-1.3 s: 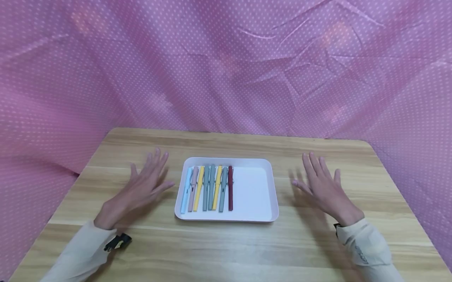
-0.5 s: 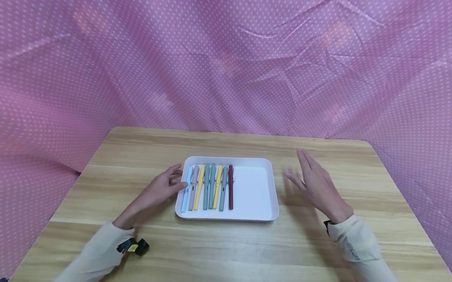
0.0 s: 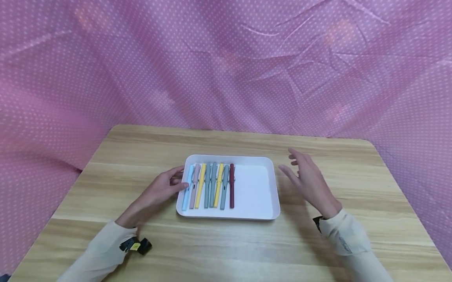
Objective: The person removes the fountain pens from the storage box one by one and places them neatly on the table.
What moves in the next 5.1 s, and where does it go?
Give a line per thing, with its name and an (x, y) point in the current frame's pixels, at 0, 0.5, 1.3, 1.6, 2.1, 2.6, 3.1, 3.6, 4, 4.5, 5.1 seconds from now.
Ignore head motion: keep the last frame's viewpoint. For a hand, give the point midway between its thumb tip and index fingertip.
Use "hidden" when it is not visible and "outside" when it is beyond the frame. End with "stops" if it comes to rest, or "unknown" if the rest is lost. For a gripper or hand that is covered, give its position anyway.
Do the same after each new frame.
dark red fountain pen: (232, 186) (232, 186) (232, 186) (232, 186) (232, 186) (232, 186) (237, 186) (237, 187) (239, 177) (249, 165) (275, 161)
right hand: (282, 157) (252, 152) (230, 167) (230, 174) (229, 183) (229, 185) (231, 186) (232, 186) (233, 178) (244, 164) (270, 161)

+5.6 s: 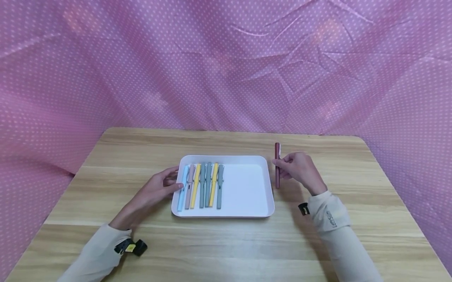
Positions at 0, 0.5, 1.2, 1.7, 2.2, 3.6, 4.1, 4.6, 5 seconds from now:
dark red fountain pen: (278, 165) (280, 174) (279, 181) (278, 182) (278, 182) (276, 179) stops
right hand: (273, 164) (275, 173) (273, 181) (273, 181) (274, 181) (259, 155) (235, 161) (220, 169) (217, 176)

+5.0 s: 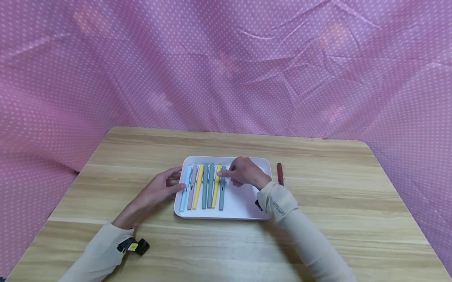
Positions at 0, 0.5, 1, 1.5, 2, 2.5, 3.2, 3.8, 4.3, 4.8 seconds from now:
gray-green fountain pen: (222, 188) (222, 188) (223, 187) (227, 187) (228, 188) (228, 188) (233, 177) (250, 166) (269, 163) (281, 167)
right hand: (221, 177) (220, 183) (219, 184) (223, 185) (222, 185) (222, 185) (227, 175) (244, 162) (263, 159) (275, 161)

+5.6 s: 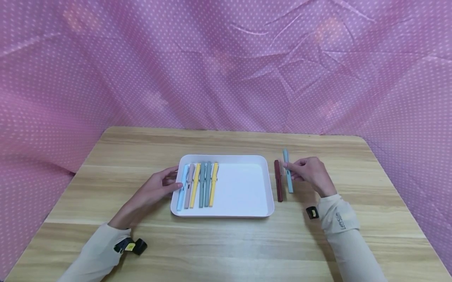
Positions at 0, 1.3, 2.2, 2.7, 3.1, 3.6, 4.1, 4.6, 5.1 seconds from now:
gray-green fountain pen: (288, 172) (285, 183) (283, 184) (286, 183) (282, 182) stops
right hand: (283, 168) (280, 179) (280, 180) (283, 182) (286, 178) (289, 166) (281, 157) (263, 154) (246, 155)

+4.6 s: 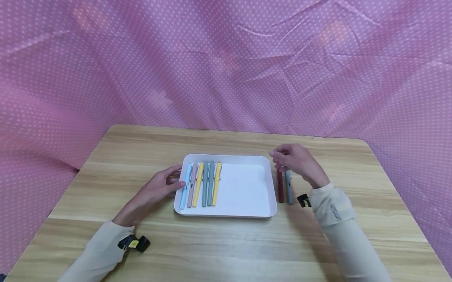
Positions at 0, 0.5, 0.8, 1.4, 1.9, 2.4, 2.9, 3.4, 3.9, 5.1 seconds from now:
right hand: (267, 155) (250, 155) (239, 161) (224, 167) (220, 173) (217, 177) (216, 181) (215, 182) (217, 182) (219, 182)

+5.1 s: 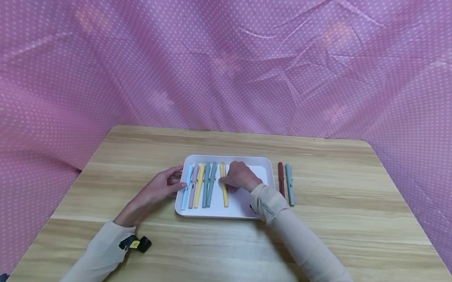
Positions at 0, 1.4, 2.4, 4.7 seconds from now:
yellow fountain pen: (225, 185) (232, 169) (258, 162) (297, 180)
right hand: (220, 184) (227, 168) (253, 161) (292, 176)

